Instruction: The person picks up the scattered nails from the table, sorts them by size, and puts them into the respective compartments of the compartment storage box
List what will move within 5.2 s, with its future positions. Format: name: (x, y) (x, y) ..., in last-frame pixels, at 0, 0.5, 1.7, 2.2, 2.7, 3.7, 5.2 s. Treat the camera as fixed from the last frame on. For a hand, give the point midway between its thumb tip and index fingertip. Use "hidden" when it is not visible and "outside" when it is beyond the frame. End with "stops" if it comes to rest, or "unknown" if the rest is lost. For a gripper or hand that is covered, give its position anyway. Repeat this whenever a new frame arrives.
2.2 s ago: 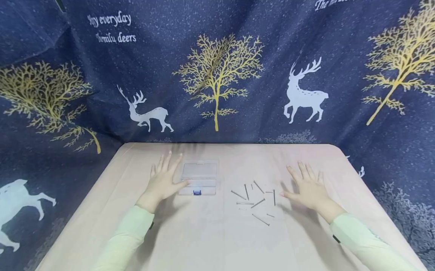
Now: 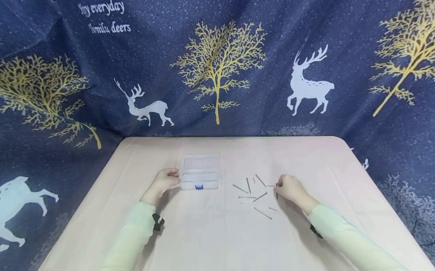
clear plastic compartment box with blue latch: (200, 175) (201, 175) (207, 180) stops
long metal nail: (277, 192) (278, 192) hidden hidden (277, 188) (266, 183) (225, 178)
left hand: (177, 177) (181, 179) (186, 187) stops
right hand: (278, 189) (278, 188) (280, 189) (282, 191) (280, 192) (266, 184) (224, 179)

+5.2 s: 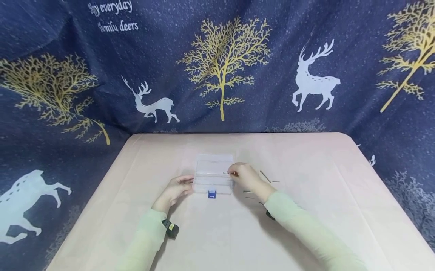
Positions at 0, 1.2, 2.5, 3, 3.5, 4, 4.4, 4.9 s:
long metal nail: (230, 174) (222, 179) stops
right hand: (229, 175) (219, 176) (260, 171) (264, 175) stops

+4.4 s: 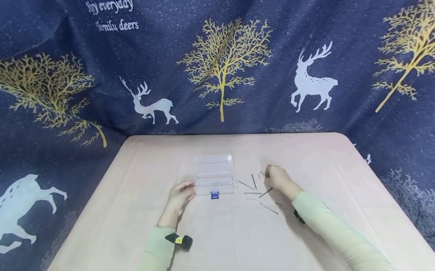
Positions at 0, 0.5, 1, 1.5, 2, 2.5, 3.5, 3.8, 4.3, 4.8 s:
long metal nail: (264, 175) (264, 172) (256, 170) (243, 169) (226, 171) (220, 174) (222, 178) stops
right hand: (267, 178) (265, 178) (259, 173) (245, 170) (228, 172) (222, 175) (231, 175) (239, 177) (247, 186) (252, 196)

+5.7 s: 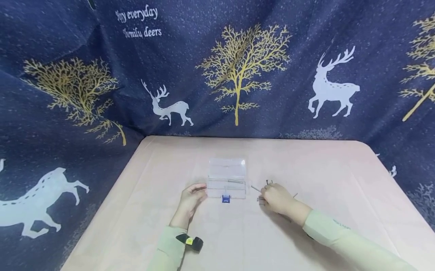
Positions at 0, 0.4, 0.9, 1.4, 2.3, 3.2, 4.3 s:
long metal nail: (263, 199) (258, 194) (251, 184) (239, 179) (232, 181) (235, 184) (235, 184)
right hand: (264, 199) (262, 197) (255, 186) (242, 180) (233, 183) (250, 193) (264, 206)

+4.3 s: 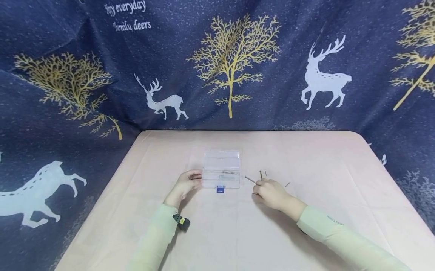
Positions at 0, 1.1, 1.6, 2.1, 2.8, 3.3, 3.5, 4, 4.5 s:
small thin nail: (256, 193) (252, 187) (250, 180) (240, 173) (227, 175) hidden hidden hidden hidden
right hand: (256, 197) (254, 193) (252, 186) (243, 178) (228, 178) (231, 178) (235, 176) (250, 172) (264, 171)

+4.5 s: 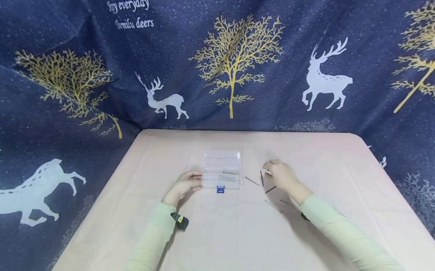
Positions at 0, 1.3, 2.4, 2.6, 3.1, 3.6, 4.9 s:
small thin nail: (266, 173) (265, 173) (263, 170) (260, 170) (253, 170) (238, 170) (232, 177)
right hand: (265, 172) (265, 174) (266, 173) (263, 172) (253, 171) (239, 172) (234, 180)

